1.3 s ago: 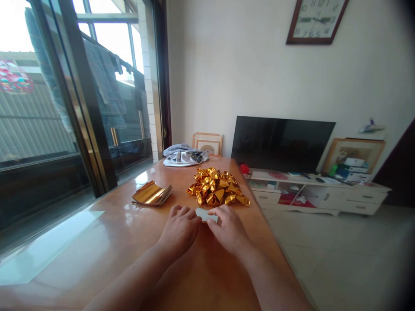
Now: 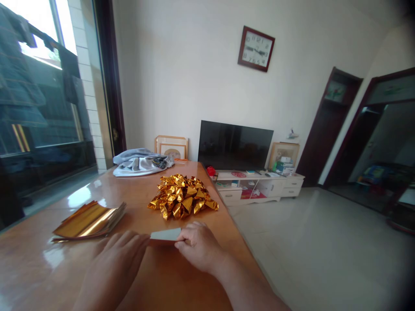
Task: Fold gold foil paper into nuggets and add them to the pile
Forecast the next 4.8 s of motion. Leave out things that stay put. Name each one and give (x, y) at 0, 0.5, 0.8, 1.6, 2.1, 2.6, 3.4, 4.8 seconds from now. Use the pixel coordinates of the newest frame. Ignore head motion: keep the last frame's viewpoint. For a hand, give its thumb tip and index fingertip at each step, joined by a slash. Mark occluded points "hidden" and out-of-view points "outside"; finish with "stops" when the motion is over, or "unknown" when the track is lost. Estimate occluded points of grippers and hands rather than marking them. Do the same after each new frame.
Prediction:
gold foil sheet with white back: (166, 235) (163, 239) (158, 235) (162, 244) stops
left hand: (145, 246)/(149, 242) (161, 244)/(153, 263) (151, 243)/(149, 246) (158, 268)/(163, 269) (146, 275)/(151, 277) (146, 268)/(148, 271) (144, 274)/(148, 273) (164, 272)/(173, 272)
right hand: (178, 245)/(179, 246) (168, 255)/(168, 260) (165, 260)/(167, 252) (176, 265)/(173, 269) (178, 261)/(174, 268) (177, 256)/(178, 257) (180, 259)/(178, 255) (187, 252)/(179, 250)

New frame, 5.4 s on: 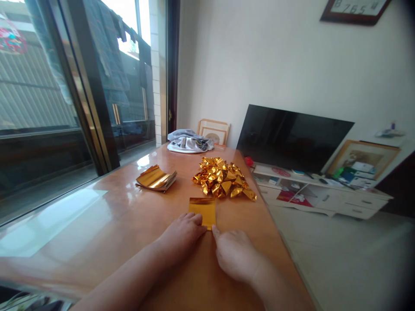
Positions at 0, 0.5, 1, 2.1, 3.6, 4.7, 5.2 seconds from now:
left hand: (204, 235)/(205, 238) (213, 243)/(212, 234) (215, 256)/(208, 233) (204, 248)/(200, 233) (197, 250)/(199, 230) (199, 220)/(195, 223) (189, 227)/(189, 231)
right hand: (223, 249)/(212, 227) (219, 242)/(213, 236) (214, 250)/(214, 229) (214, 222)/(210, 211) (215, 222)/(213, 224) (202, 226)/(201, 227) (217, 204)/(208, 206)

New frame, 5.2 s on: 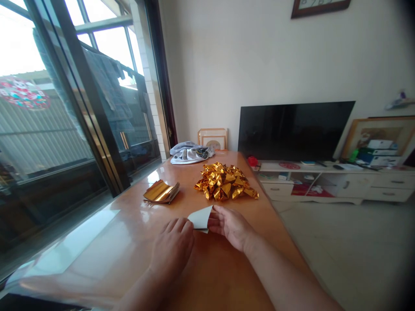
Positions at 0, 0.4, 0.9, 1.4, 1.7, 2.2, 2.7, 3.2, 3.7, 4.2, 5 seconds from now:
left hand: (192, 232)/(193, 236) (196, 239)/(197, 243) (196, 238)/(197, 243) (189, 234)/(189, 237) (190, 234)/(190, 233) (188, 235)/(190, 235) (188, 234)/(190, 234) (189, 233)/(190, 234) (188, 231)/(189, 233) (189, 233)/(194, 229) (201, 242)/(205, 241)
right hand: (217, 206)/(210, 210) (211, 226)/(210, 220) (212, 235)/(210, 239) (213, 230)/(214, 231) (213, 228)/(215, 226) stops

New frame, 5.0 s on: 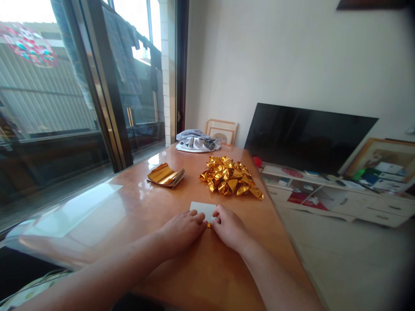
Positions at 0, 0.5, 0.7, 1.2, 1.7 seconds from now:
left hand: (202, 231)/(205, 230) (204, 238)/(205, 235) (205, 240)/(205, 235) (208, 244)/(207, 231) (199, 244)/(197, 228)
right hand: (215, 223)/(215, 217) (226, 219)/(223, 219) (217, 228)/(212, 225) (219, 244)/(216, 225) (221, 246)/(215, 226)

